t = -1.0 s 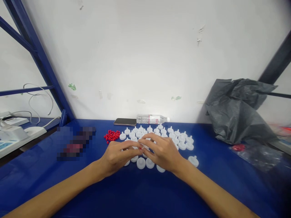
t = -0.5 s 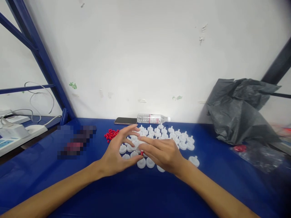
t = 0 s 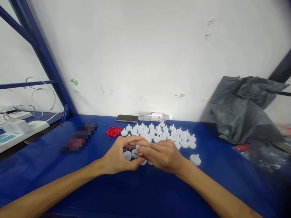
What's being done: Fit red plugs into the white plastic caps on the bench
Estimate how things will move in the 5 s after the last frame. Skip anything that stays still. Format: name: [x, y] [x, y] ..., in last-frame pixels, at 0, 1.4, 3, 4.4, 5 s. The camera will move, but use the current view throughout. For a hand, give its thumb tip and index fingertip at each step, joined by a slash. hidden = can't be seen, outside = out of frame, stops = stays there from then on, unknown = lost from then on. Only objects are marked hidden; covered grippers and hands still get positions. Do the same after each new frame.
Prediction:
white plastic cap: [139, 150] [185, 128] hidden [182, 129] [182, 129]
small red plug: [142, 156] hidden hidden [184, 126] [184, 126]
white plastic cap: hidden hidden [161, 129] [145, 141] [145, 140]
left hand: [142, 159]/[148, 146] [118, 128]/[121, 131] [118, 129]/[120, 133] [139, 144]/[143, 145] [138, 143]/[141, 146]
right hand: [142, 151]/[136, 155] [185, 122]/[183, 124] [159, 130]/[159, 130] [143, 142]/[139, 143] [144, 140]/[141, 141]

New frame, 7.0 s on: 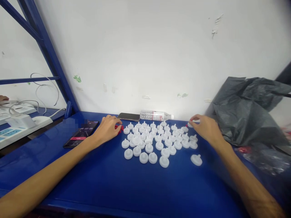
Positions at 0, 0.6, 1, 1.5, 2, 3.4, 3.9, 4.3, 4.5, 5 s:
white plastic cap: [191, 124] [191, 130] stops
small red plug: [173, 135] [192, 125] stops
white plastic cap: [193, 139] [193, 139] [193, 139] [194, 138] [176, 121] [138, 147] [141, 144] [182, 125] [193, 130] [197, 139]
small red plug: hidden hidden hidden hidden [134, 126] hidden [144, 147] [182, 120] [193, 125] hidden
left hand: [119, 125]/[121, 126] [119, 127]/[120, 130] [119, 127]/[121, 131] [120, 129]/[121, 131] [132, 126]/[134, 127] [142, 162]/[147, 150] [143, 154]/[149, 141] [121, 122]/[122, 126] [121, 127]/[123, 130] [122, 129]/[123, 132]
right hand: [191, 121]/[190, 122] [191, 125]/[192, 127] unknown

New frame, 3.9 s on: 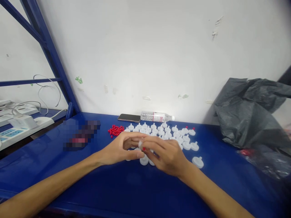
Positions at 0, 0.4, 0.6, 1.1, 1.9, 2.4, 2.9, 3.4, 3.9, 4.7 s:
white plastic cap: [141, 145] [183, 127] [194, 132] [199, 141] stops
small red plug: [144, 149] [182, 121] [194, 126] hidden hidden [201, 137] stops
white plastic cap: [195, 147] [195, 147] [195, 147] [195, 147] [168, 128] [150, 145] [146, 144] [140, 151] [172, 123] [203, 149]
small red plug: hidden hidden hidden hidden hidden hidden [145, 148] [158, 137] [174, 124] [206, 145]
left hand: [144, 155]/[150, 142] [121, 123]/[123, 127] [122, 128]/[124, 131] [123, 130]/[123, 133] [132, 131]/[137, 132] [138, 144]/[146, 149] [146, 151]/[147, 133] [143, 165]/[149, 155] [129, 126]/[133, 127] [121, 128]/[122, 130]
right hand: [147, 145]/[140, 148] [181, 124]/[181, 125] [192, 129]/[194, 131] [192, 136]/[194, 134] [165, 126]/[170, 130] [146, 147]/[143, 147] [146, 147]/[138, 146] [144, 150]/[137, 155] [173, 125]/[171, 125] [188, 125]/[196, 125]

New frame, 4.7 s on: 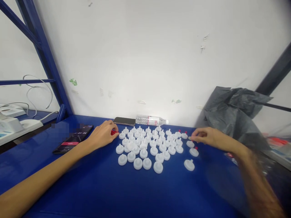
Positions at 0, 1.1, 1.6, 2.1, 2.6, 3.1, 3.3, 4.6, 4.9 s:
white plastic cap: [179, 142] [161, 135] [148, 144] [146, 149] [142, 149] [136, 153] [135, 154] [180, 144] [180, 144]
small red plug: hidden [117, 133] [127, 141] [140, 152] [139, 155] [139, 160] hidden hidden hidden
left hand: [115, 132]/[116, 134] [114, 133]/[115, 135] [131, 144]/[138, 144] [138, 156]/[141, 154] [138, 153]/[138, 158] [140, 167]/[146, 148] [141, 166]/[144, 157] [113, 132]/[114, 136] [113, 131]/[114, 135]
right hand: [180, 129]/[188, 129] [162, 136]/[158, 137] [148, 144]/[144, 142] [143, 149]/[140, 150] [146, 151]/[138, 152] [140, 151]/[133, 158] [138, 153]/[131, 160] [176, 133]/[174, 135] [174, 132]/[171, 135]

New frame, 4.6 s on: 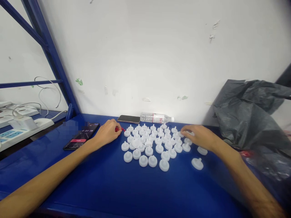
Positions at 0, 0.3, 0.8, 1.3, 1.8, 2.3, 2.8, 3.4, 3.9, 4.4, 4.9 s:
white plastic cap: [181, 134] [181, 134] [160, 133] [149, 143] [148, 143] [147, 144] [157, 132] [185, 131] [182, 133] stops
small red plug: hidden [123, 129] [137, 130] [144, 141] [143, 142] [142, 142] [154, 128] [172, 129] [184, 130] stops
white plastic cap: [186, 147] [186, 147] [186, 147] [186, 147] [186, 147] [186, 147] [186, 147] [186, 147] [186, 147] [186, 145] [165, 132]
small red plug: hidden hidden hidden hidden hidden hidden hidden hidden hidden [126, 125] [136, 133]
left hand: [118, 129]/[120, 133] [119, 129]/[120, 132] [135, 132]/[137, 134] [143, 141]/[146, 143] [142, 142]/[145, 139] [141, 143]/[143, 146] [128, 124]/[131, 130] [124, 127]/[124, 129] [124, 129]/[124, 132] [125, 126]/[126, 127] [134, 134]/[138, 134]
right hand: [183, 130]/[180, 133] [181, 130]/[178, 133] [160, 134]/[153, 134] [147, 149]/[144, 147] [148, 147]/[143, 145] [146, 149]/[141, 151] [161, 134]/[152, 135] [185, 126]/[179, 124] [183, 132]/[181, 132] [185, 144]/[188, 146] [163, 132]/[160, 133]

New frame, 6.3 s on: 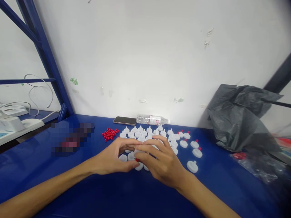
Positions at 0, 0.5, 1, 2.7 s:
white plastic cap: [137, 154] [185, 144] [186, 155] [186, 155]
small red plug: [137, 160] [184, 138] [189, 151] [188, 151]
left hand: [138, 166]/[146, 152] [115, 129]/[120, 131] [117, 133]/[117, 136] unknown
right hand: [143, 153]/[134, 157] [181, 140]/[183, 142] [190, 150]/[187, 149] [142, 152]/[138, 157]

